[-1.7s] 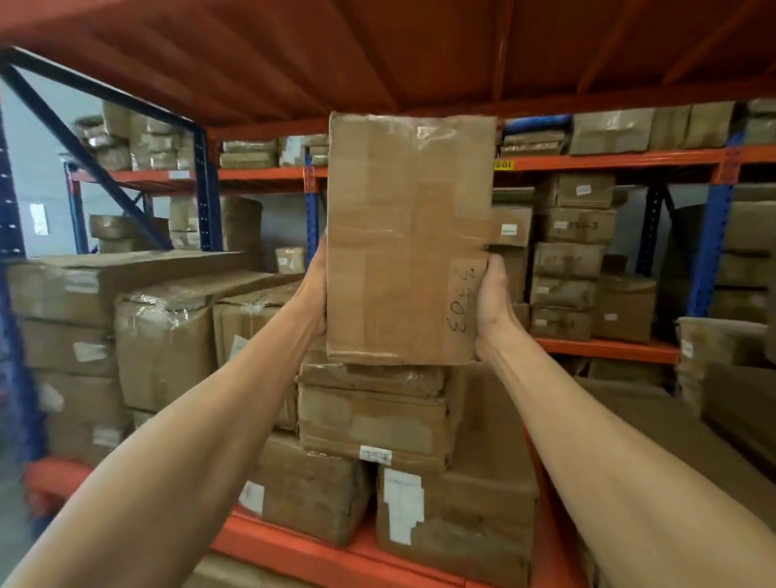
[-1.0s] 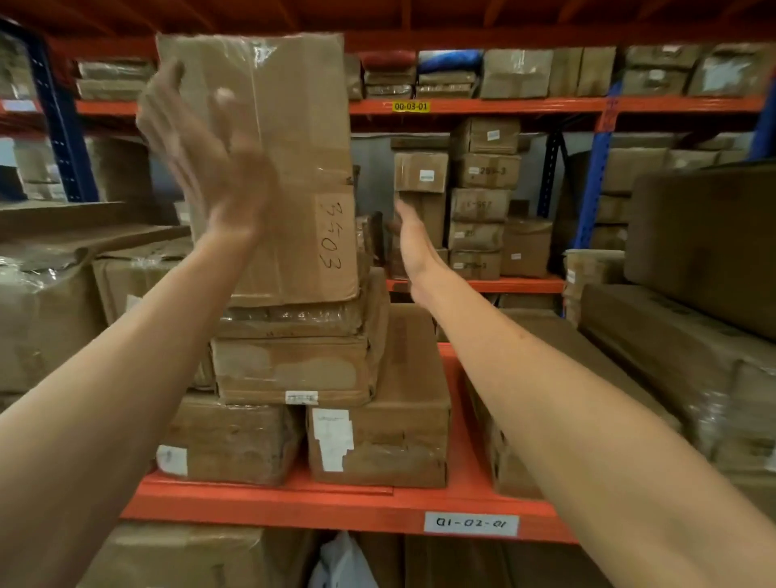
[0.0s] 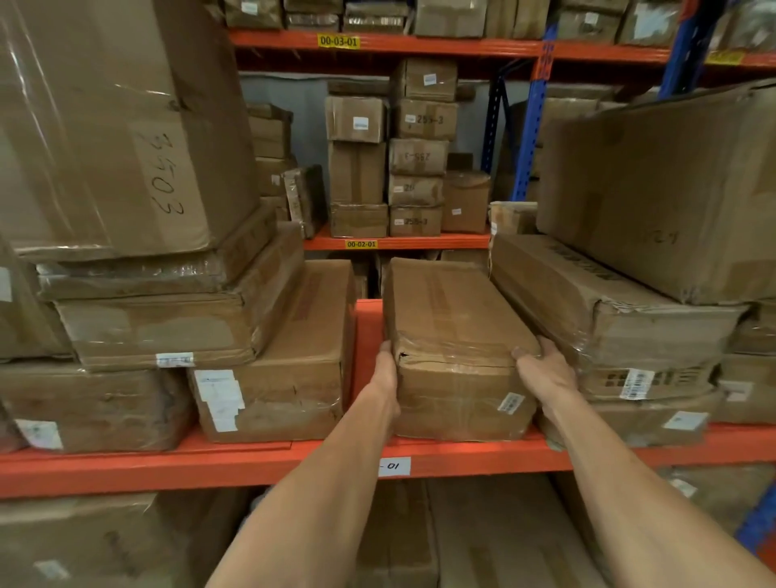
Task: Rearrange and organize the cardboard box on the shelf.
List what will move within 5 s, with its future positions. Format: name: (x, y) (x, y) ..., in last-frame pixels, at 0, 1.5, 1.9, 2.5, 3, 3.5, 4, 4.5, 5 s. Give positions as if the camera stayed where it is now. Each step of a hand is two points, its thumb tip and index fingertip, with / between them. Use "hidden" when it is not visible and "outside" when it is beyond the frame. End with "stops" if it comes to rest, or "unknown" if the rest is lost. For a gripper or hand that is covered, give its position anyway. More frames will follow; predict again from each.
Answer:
large cardboard box marked 3503: (121, 127) (121, 127) (121, 127) (121, 127) (104, 109) (166, 115) (135, 93) (196, 163) (232, 173)
long taped cardboard box with small sticker: (458, 354) (397, 341) (407, 369) stops
left hand: (394, 335)/(430, 368) (402, 284)/(366, 280) (354, 271)/(328, 274) outside outside/(60, 142) (49, 79)/(94, 117) outside outside/(34, 165) (10, 131)/(92, 153)
right hand: (516, 346)/(536, 335) (446, 328)/(425, 340) (414, 239)/(426, 258) (77, 83)/(206, 109) (126, 111)/(177, 148) (259, 146)/(237, 195) (254, 155)/(216, 153) (278, 88)/(292, 99) (304, 64)/(265, 93)

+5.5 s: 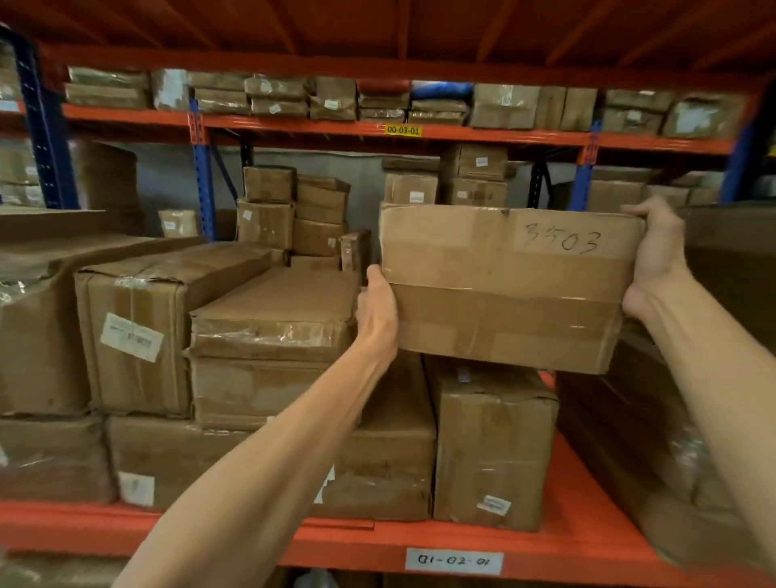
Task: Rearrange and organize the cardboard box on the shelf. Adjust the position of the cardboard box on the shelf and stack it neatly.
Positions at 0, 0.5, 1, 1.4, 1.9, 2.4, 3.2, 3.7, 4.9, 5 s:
large cardboard box marked 3503: (507, 286) (457, 322) (460, 322) (456, 325) (470, 328) stops
flat cardboard box with barcode label: (734, 267) (734, 267) (734, 267) (734, 267) (734, 267) outside outside outside (701, 183) (655, 164)
left hand: (369, 266)/(394, 278) (392, 205)/(378, 199) (415, 247)/(407, 266) (493, 284)/(475, 246) (734, 315)/(708, 270) outside outside (770, 264)/outside (576, 226)/(593, 113) (545, 215)/(560, 97)
right hand: (625, 206)/(594, 224) (562, 248)/(535, 277) (571, 249)/(541, 276) (590, 272)/(565, 304) outside outside outside outside (695, 261)/(737, 142) (665, 240)/(702, 116)

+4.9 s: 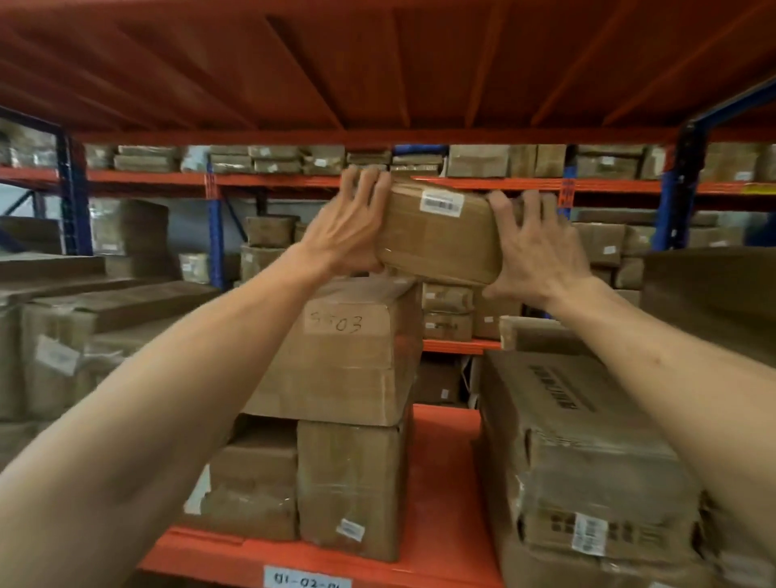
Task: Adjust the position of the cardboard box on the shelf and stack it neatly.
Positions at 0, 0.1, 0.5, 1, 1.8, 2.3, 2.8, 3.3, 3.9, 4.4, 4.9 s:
flat cardboard box with barcode label: (439, 235) (406, 221) (316, 257) (338, 263) stops
worn cardboard box with black print: (588, 449) (588, 449) (588, 449) (588, 449) (590, 457) (589, 452) (488, 427) (468, 430) (462, 466) stops
left hand: (385, 270)/(380, 181) (358, 260)/(347, 171) (274, 305)/(256, 227) (363, 277)/(347, 218) (508, 425)/(550, 455) (503, 387)/(538, 425) (495, 339)/(432, 347) (494, 371)/(435, 355) (477, 400)/(453, 395) (465, 404)/(442, 407) (271, 175)/(260, 194)
right hand: (482, 300)/(494, 200) (452, 281)/(458, 182) (376, 299)/(348, 214) (385, 292)/(376, 205) (644, 427)/(722, 423) (651, 423)/(684, 450) (544, 465)/(514, 462) (499, 492)/(470, 507) (493, 539)/(486, 541) (490, 501)/(504, 521) (430, 212)/(439, 236)

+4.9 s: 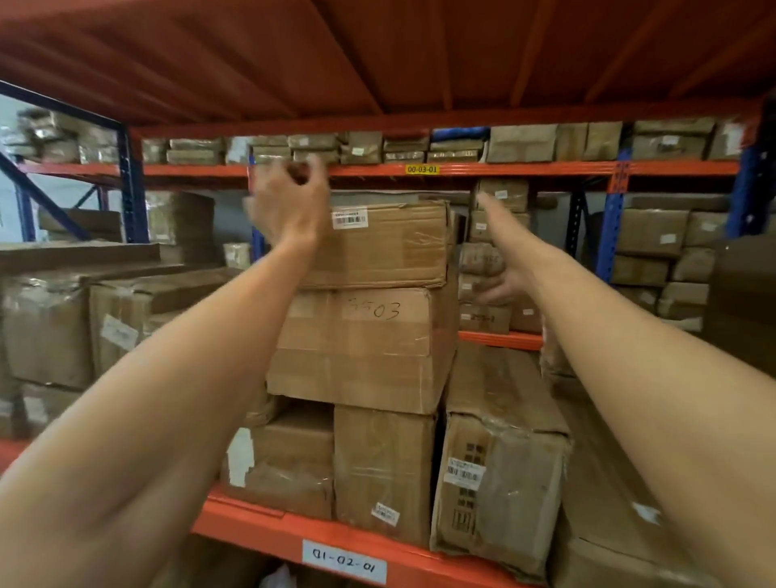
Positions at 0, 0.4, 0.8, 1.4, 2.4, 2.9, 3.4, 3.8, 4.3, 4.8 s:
flat cardboard box with barcode label: (376, 245) (361, 247) (387, 246) (651, 286) (675, 436) (664, 443) (650, 459) (633, 442) (674, 479) (674, 479)
cardboard box marked 5HR: (744, 297) (744, 297) (744, 297) (744, 297) (744, 297) (744, 297) (744, 297) (744, 297) (744, 297) outside
left hand: (312, 156)/(300, 176) (320, 205)/(292, 238) (333, 195)/(315, 219) (551, 219)/(507, 251) (640, 505)/(572, 405) (567, 464)/(556, 455) (674, 542)/(646, 444) (617, 515)/(630, 433) (680, 432)/(674, 355) outside
right hand: (474, 192)/(481, 219) (420, 203)/(432, 246) (459, 203)/(451, 217) (754, 238)/(727, 261) outside outside outside/(755, 468) (749, 466)/(730, 458) outside outside

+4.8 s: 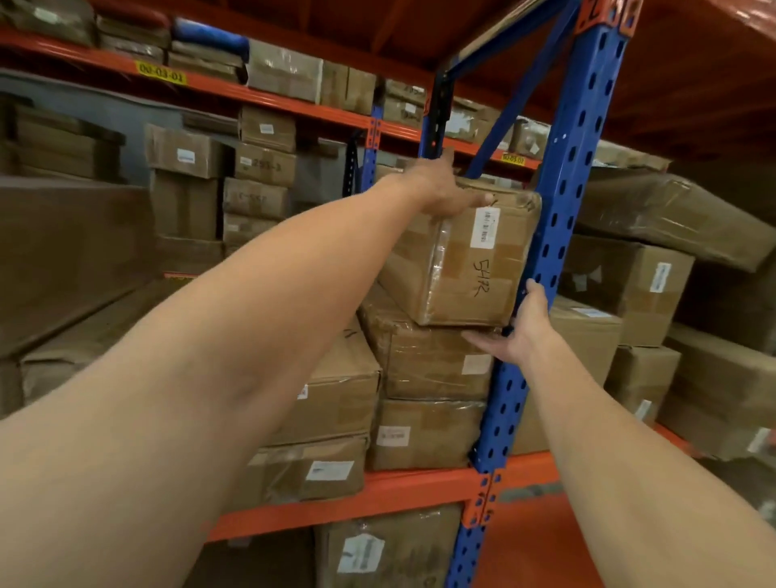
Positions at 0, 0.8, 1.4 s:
cardboard box marked 5HR: (461, 252) (360, 257) (101, 284)
left hand: (489, 200)/(446, 146) (274, 193)/(296, 228) outside/(10, 311)
right hand: (519, 276)/(491, 304) (411, 215)/(393, 232) (192, 214)/(232, 218)

